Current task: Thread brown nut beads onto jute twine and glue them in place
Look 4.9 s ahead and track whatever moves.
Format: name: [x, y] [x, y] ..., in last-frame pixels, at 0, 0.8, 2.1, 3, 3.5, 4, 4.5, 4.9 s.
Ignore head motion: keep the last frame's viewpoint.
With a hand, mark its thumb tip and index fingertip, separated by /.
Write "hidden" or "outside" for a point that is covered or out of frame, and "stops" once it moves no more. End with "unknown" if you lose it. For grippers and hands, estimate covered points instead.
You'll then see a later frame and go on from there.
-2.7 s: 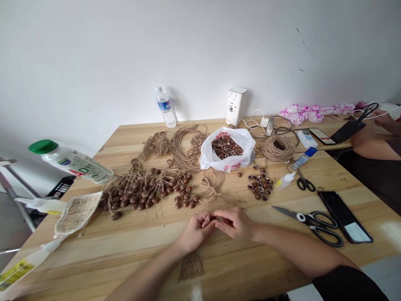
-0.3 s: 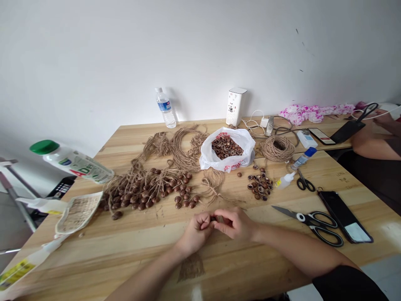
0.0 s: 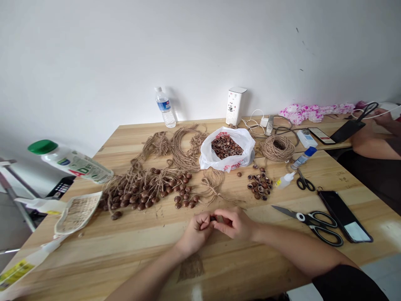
small white glue bottle with yellow label: [285, 179] [285, 179] [285, 179] [285, 179] [285, 179] [285, 179] [284, 177] [275, 165]
brown nut bead: [213, 218] [212, 218] [191, 201] stops
brown nut bead: [239, 174] [239, 174] [239, 174] [234, 189] [230, 202] [217, 220] [214, 215] [214, 215]
left hand: [218, 221]/[200, 227] [217, 220]/[205, 227] [192, 202]/[193, 195] [212, 226]/[206, 238] [213, 223]/[218, 214] [220, 221]/[222, 223] [215, 216]/[218, 210] [214, 216]/[217, 211]
right hand: [215, 226]/[213, 218] [215, 226]/[212, 218] [223, 195]/[218, 186] [242, 173]/[240, 173] [235, 205]/[230, 198] [220, 222]/[216, 220] [275, 182]/[286, 173] [273, 164]/[270, 165]

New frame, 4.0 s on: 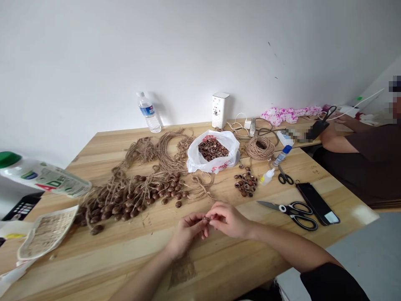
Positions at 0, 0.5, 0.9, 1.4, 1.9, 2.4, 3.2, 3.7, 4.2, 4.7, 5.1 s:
small white glue bottle with yellow label: [268, 176] [267, 174] [259, 163] [253, 162] [220, 203] [206, 197] [214, 189] stops
brown nut bead: [206, 219] [203, 215] [203, 215] [203, 213] stops
left hand: [209, 220]/[211, 222] [204, 216]/[207, 210] [203, 216]/[206, 211] [201, 214]/[206, 208] [201, 214]/[205, 207] [201, 216]/[206, 212] [199, 214]/[204, 209] [200, 214]/[203, 211] stops
right hand: [209, 221]/[205, 220] [260, 178]/[268, 170] [256, 162]/[254, 163] [246, 163]/[247, 159] [219, 212]/[214, 200] [202, 205]/[204, 193] [210, 186]/[212, 185] [210, 184]/[214, 186] [209, 186]/[215, 185] stops

